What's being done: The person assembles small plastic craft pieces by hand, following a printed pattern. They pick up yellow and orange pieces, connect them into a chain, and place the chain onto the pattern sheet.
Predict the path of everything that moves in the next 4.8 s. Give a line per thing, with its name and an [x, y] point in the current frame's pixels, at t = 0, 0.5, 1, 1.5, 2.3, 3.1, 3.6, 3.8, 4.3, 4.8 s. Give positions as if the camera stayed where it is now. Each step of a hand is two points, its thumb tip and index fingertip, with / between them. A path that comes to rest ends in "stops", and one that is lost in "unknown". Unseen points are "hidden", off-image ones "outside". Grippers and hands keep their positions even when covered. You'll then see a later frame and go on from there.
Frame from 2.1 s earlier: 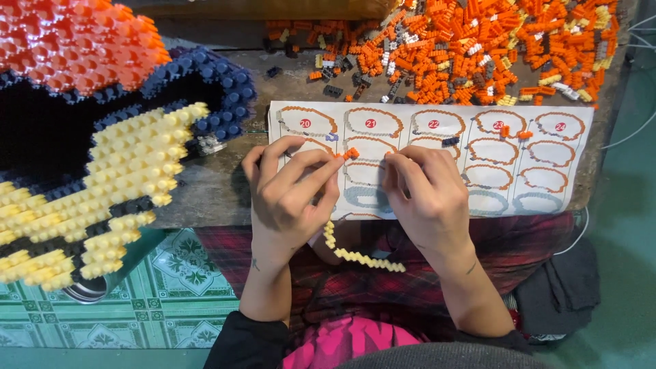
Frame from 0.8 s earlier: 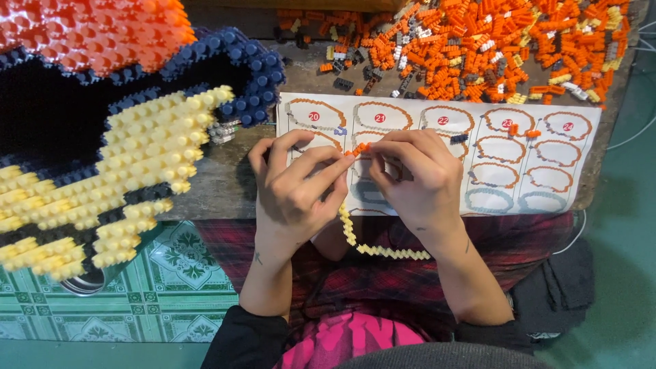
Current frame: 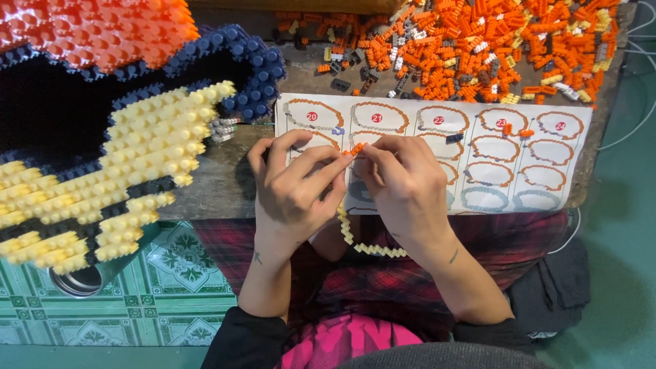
small orange brick: hidden [322, 69] [401, 151] [399, 157] [372, 148] [369, 148] [371, 146] [372, 144] [372, 141] hidden
left hand: [339, 169]/[349, 154] [342, 174]/[348, 158] [339, 170]/[355, 148] [337, 170]/[354, 149] [337, 173]/[356, 145] [338, 172]/[355, 146] [342, 168]/[360, 144] [343, 167]/[362, 142] [339, 163]/[365, 146] [340, 160]/[356, 149]
right hand: [367, 159]/[367, 149] [330, 71]/[322, 58] [412, 156]/[407, 142] [404, 168]/[402, 157] [379, 163]/[378, 149] [374, 162]/[375, 150] [378, 159]/[377, 146] [375, 156]/[379, 143] [378, 142]/[373, 140] [400, 150]/[393, 149]

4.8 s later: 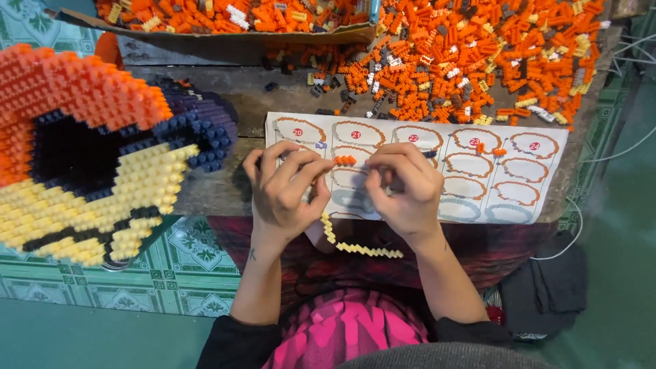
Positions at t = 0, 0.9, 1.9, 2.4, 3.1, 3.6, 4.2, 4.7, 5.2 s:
small orange brick: hidden hidden [380, 73] [394, 95] [375, 157] [351, 157] [350, 158] [351, 158] hidden
right hand: [374, 166]/[366, 165] [362, 174]/[350, 166] [391, 80]/[381, 74] [398, 100]/[395, 92] [390, 155]/[380, 152] [363, 160]/[353, 159] [362, 161]/[352, 158] [359, 162]/[353, 160] [375, 167]/[361, 160]

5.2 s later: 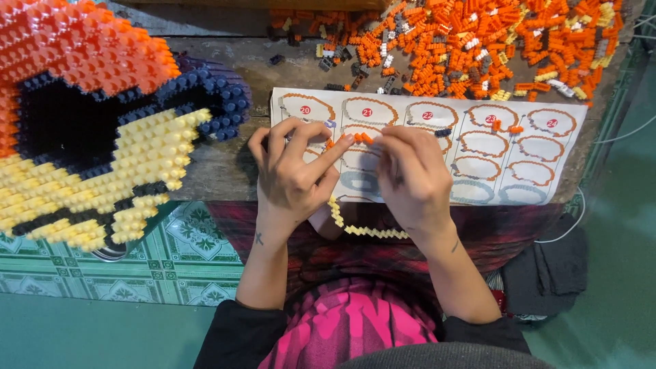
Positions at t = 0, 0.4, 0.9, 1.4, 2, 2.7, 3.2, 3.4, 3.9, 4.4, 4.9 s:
yellow and orange brick chain: [336, 214] [337, 212] [341, 214] [349, 208] [352, 211] [349, 211] [348, 213] [349, 212] [348, 214] stops
small orange brick: hidden hidden hidden hidden [393, 140] [366, 143] stops
left hand: [330, 154]/[356, 139] [330, 155]/[357, 139] [338, 153]/[354, 138] [336, 153]/[347, 136] [346, 153]/[349, 149] [344, 150]/[348, 149] [342, 152]/[349, 150] [343, 153]/[349, 152] stops
right hand: [388, 146]/[375, 138] [369, 156]/[358, 150] [419, 109]/[408, 103] [417, 32]/[417, 28] [401, 133]/[396, 132] [379, 140]/[371, 139] [380, 142]/[371, 142] [380, 142]/[371, 143] [378, 143]/[372, 145] stops

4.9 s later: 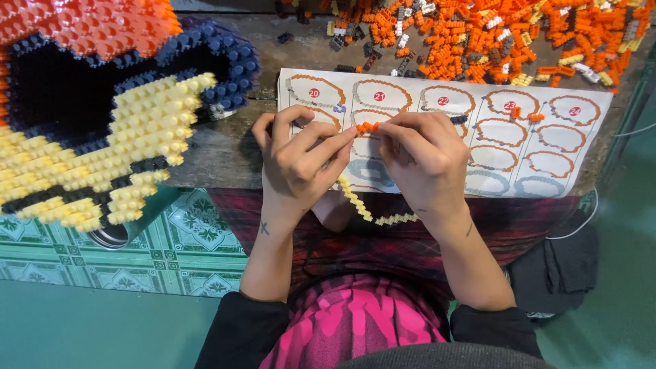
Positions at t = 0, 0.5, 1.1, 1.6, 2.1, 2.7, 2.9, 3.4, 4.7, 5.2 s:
yellow and orange brick chain: [355, 200] [356, 203] [356, 209] [354, 214] [355, 211] [359, 199] [359, 199] [357, 202] stops
left hand: [352, 134]/[357, 135] [353, 135]/[357, 137] [349, 143]/[353, 137] [348, 147]/[351, 143] [345, 145]/[351, 137] [354, 132]/[357, 128] [354, 131]/[358, 128] [351, 130]/[357, 124] [347, 144]/[371, 125] [340, 142]/[369, 125]
right hand: [389, 127]/[382, 125] [389, 128]/[383, 126] [385, 136]/[379, 134] [394, 137]/[391, 137] [387, 144]/[386, 136] [380, 149]/[375, 135] [382, 145]/[376, 129] [402, 129]/[394, 124] [465, 16]/[465, 7] [464, 8]/[466, 6]

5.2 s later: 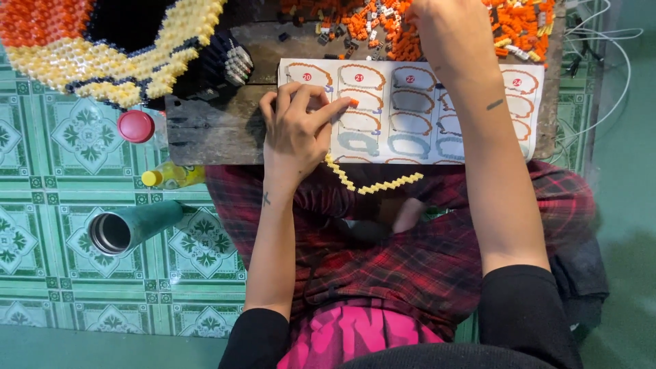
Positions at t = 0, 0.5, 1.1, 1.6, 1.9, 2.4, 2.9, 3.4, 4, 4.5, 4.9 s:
yellow and orange brick chain: [340, 174] [337, 178] [341, 181] [339, 176] [339, 174] [337, 170] [339, 170] [341, 167] [343, 178] [358, 168] [358, 170]
small orange brick: hidden [418, 16] [375, 107] [363, 108] [361, 109] [360, 109] [360, 111] hidden hidden hidden hidden
left hand: [327, 118]/[350, 99] [323, 122]/[345, 104] [334, 118]/[346, 107] [351, 115]/[346, 113] [352, 115]/[347, 113] [351, 111]/[349, 110] [350, 113]/[347, 108] [349, 112]/[346, 108] [350, 114]/[347, 107] [350, 114]/[347, 104] [348, 116]/[353, 104]
right hand: [411, 16]/[413, 16] [409, 22]/[411, 8] [378, 105]/[373, 99] [372, 108]/[366, 108] [373, 110]/[363, 107] [372, 108]/[365, 106] [371, 123]/[365, 108] [385, 156]/[382, 134] [409, 210]/[398, 186] [431, 182]/[433, 151] [430, 178]/[434, 149]

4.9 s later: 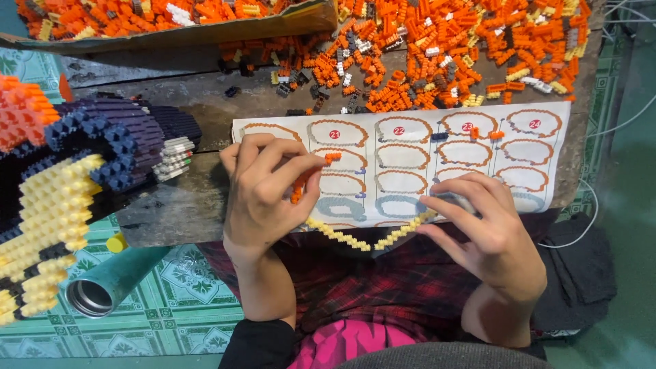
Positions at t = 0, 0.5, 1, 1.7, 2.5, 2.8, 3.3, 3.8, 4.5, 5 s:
small orange brick: hidden hidden hidden hidden hidden [377, 66] [367, 34] [375, 44] [372, 65] [369, 60]
small orange brick: hidden hidden hidden hidden hidden hidden hidden [391, 46] [379, 66] [378, 60]
left hand: [319, 173]/[323, 163] [320, 173]/[322, 159] [301, 156]/[306, 145] [362, 45]/[368, 35] [367, 51]/[373, 38] [378, 74]/[380, 58] [360, 43]/[369, 25] [365, 60]/[371, 35] [372, 78]/[369, 57] [371, 71]/[369, 52]
right hand: [422, 232]/[425, 201] [420, 162]/[423, 147] [390, 86]/[393, 83] [394, 58]/[401, 52] [396, 55]/[400, 42] [384, 67]/[395, 62] [388, 66]/[390, 58] [389, 50]/[398, 50] [379, 71]/[384, 68] [376, 60]/[385, 61]

